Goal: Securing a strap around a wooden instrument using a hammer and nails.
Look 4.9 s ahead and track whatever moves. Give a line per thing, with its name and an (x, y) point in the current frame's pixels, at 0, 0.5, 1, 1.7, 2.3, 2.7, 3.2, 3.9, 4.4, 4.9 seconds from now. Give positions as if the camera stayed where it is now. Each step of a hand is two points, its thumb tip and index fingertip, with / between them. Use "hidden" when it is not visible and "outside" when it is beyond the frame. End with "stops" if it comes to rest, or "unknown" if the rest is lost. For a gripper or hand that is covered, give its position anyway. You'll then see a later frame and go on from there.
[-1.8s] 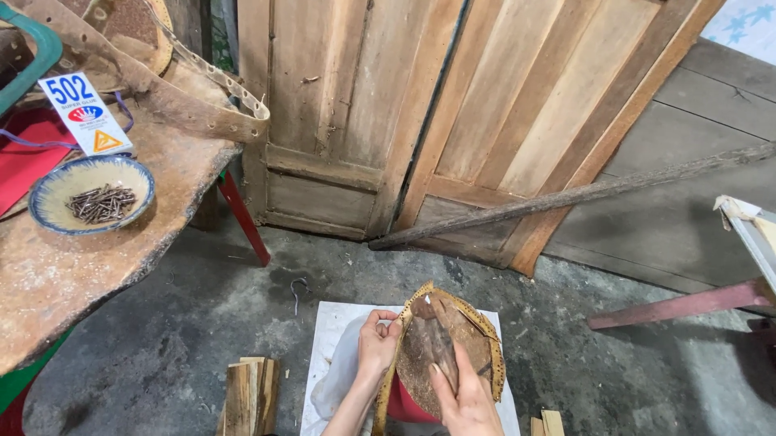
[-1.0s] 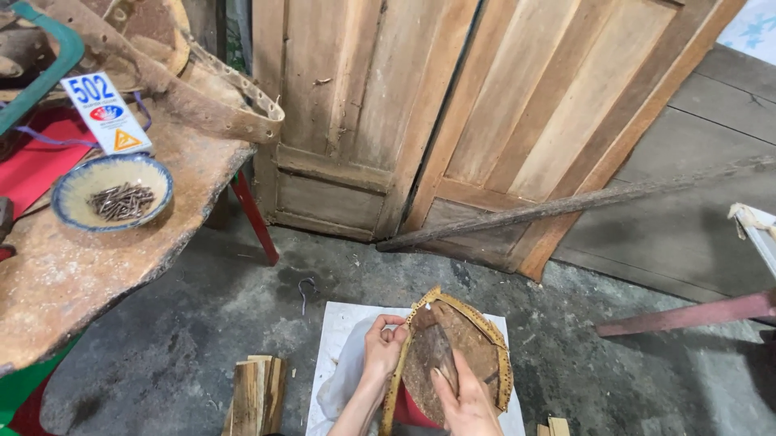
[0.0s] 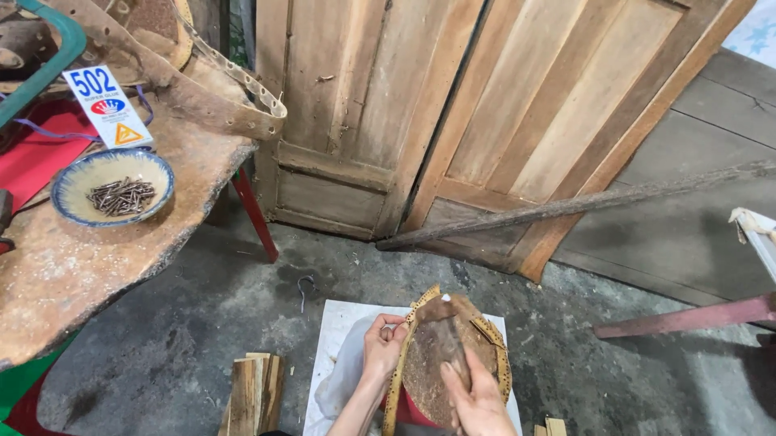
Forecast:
hammer with dark handle: (452, 349) (457, 348) (441, 345) (433, 348) (449, 345) (432, 350) (436, 349) (441, 348) (450, 352) (457, 357)
right hand: (444, 372)/(453, 343) (445, 371)/(454, 343) (437, 371)/(447, 343) (433, 375)/(443, 343) (442, 369)/(454, 337) (433, 376)/(435, 352) (435, 380)/(442, 344) (443, 384)/(451, 347) (446, 388)/(461, 347) (452, 391)/(470, 356)

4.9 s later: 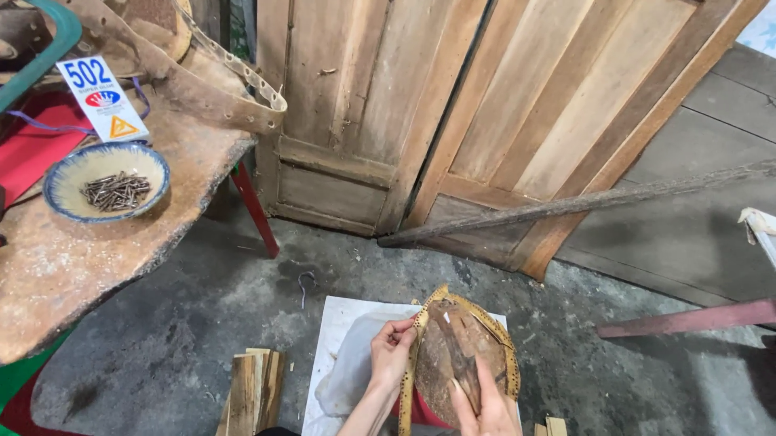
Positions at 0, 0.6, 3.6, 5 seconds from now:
hammer with dark handle: (460, 358) (448, 362) outside outside
round wooden drum with brown hide top: (462, 362) (460, 362) (442, 389) outside
yellow perforated strap: (440, 292) (444, 293) (442, 309) (432, 394)
right hand: (454, 393)/(473, 357) (449, 391)/(460, 357) (525, 400)/(492, 386) unknown

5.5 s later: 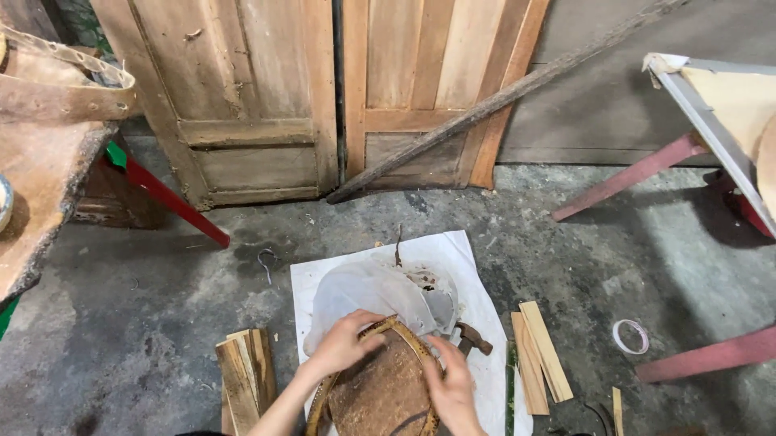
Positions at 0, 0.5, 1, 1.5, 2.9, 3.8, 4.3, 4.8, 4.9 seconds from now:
right hand: (429, 366)/(432, 341) (408, 356)/(406, 326) (407, 342)/(403, 323) (406, 341)/(395, 318) (436, 383)/(433, 355) (443, 380)/(434, 358) (442, 378)/(437, 357) stops

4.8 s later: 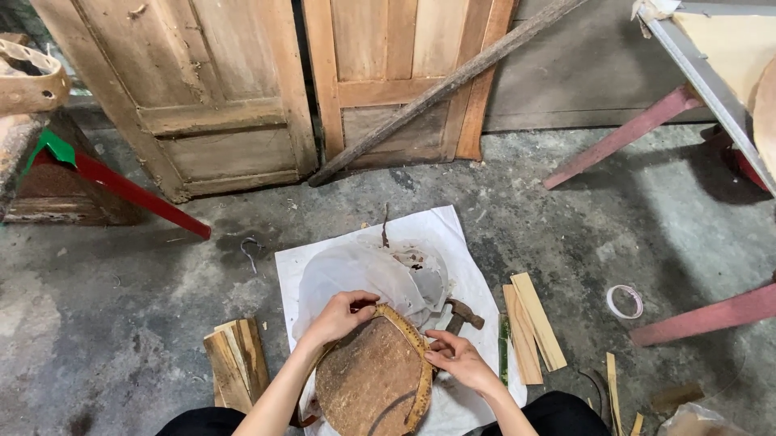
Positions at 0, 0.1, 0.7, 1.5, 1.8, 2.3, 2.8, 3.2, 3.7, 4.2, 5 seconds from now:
yellow perforated strap: (382, 310) (382, 310) (373, 315) (356, 318) (357, 318) (352, 322) (358, 315) (369, 310) (372, 307) (379, 308) (381, 304)
left hand: (371, 313)/(376, 300) (369, 312)/(374, 298) (307, 327)/(311, 310) (327, 348)/(329, 328) (329, 348)/(328, 329) (326, 347)/(324, 321) (327, 343)/(327, 327) (331, 346)/(327, 328) (331, 345)/(325, 324) (366, 321)/(368, 302) (369, 317)/(370, 300)
right hand: (428, 358)/(425, 335) (430, 352)/(427, 333) (392, 332)/(388, 296) (348, 360)/(344, 321) (347, 358)/(344, 320) (349, 351)/(344, 316) (365, 336)/(359, 305) (384, 324)/(386, 301) (388, 320)/(387, 305) stops

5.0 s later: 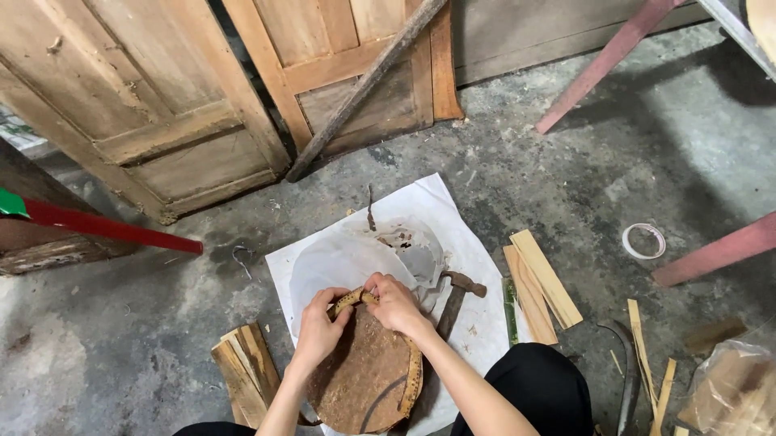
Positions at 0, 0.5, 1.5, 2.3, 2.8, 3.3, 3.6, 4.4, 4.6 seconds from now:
left hand: (347, 312)/(346, 294) (344, 312)/(341, 292) (342, 306)/(341, 296) (337, 299)/(337, 293) (335, 309)/(336, 291) (349, 315)/(345, 298) stops

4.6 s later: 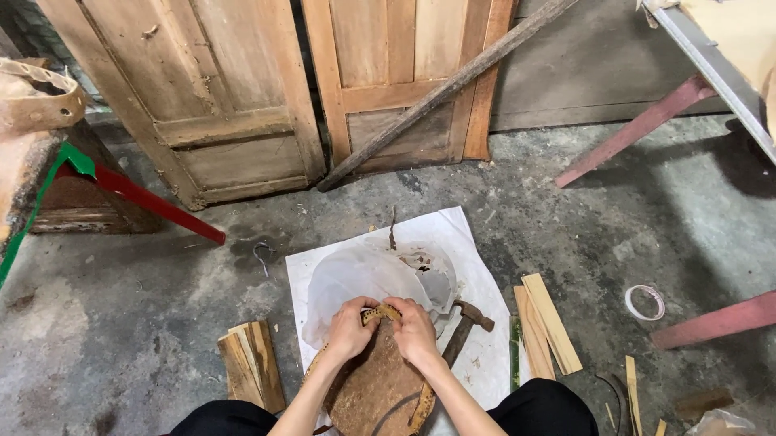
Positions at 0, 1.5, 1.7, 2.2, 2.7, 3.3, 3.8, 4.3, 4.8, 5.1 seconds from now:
left hand: (373, 323)/(374, 306) (329, 357)/(328, 324) (328, 364)/(329, 336) (329, 360)/(329, 336) (329, 359)/(328, 336) (324, 368)/(315, 337) (371, 375)/(370, 360) (415, 364)/(411, 360) stops
right hand: (404, 326)/(385, 302) (392, 329)/(384, 300) (392, 329)/(386, 303) (391, 328)/(384, 305) (389, 328)/(383, 303) (427, 365)/(427, 336) (436, 360)/(432, 344) (438, 358)/(436, 356) stops

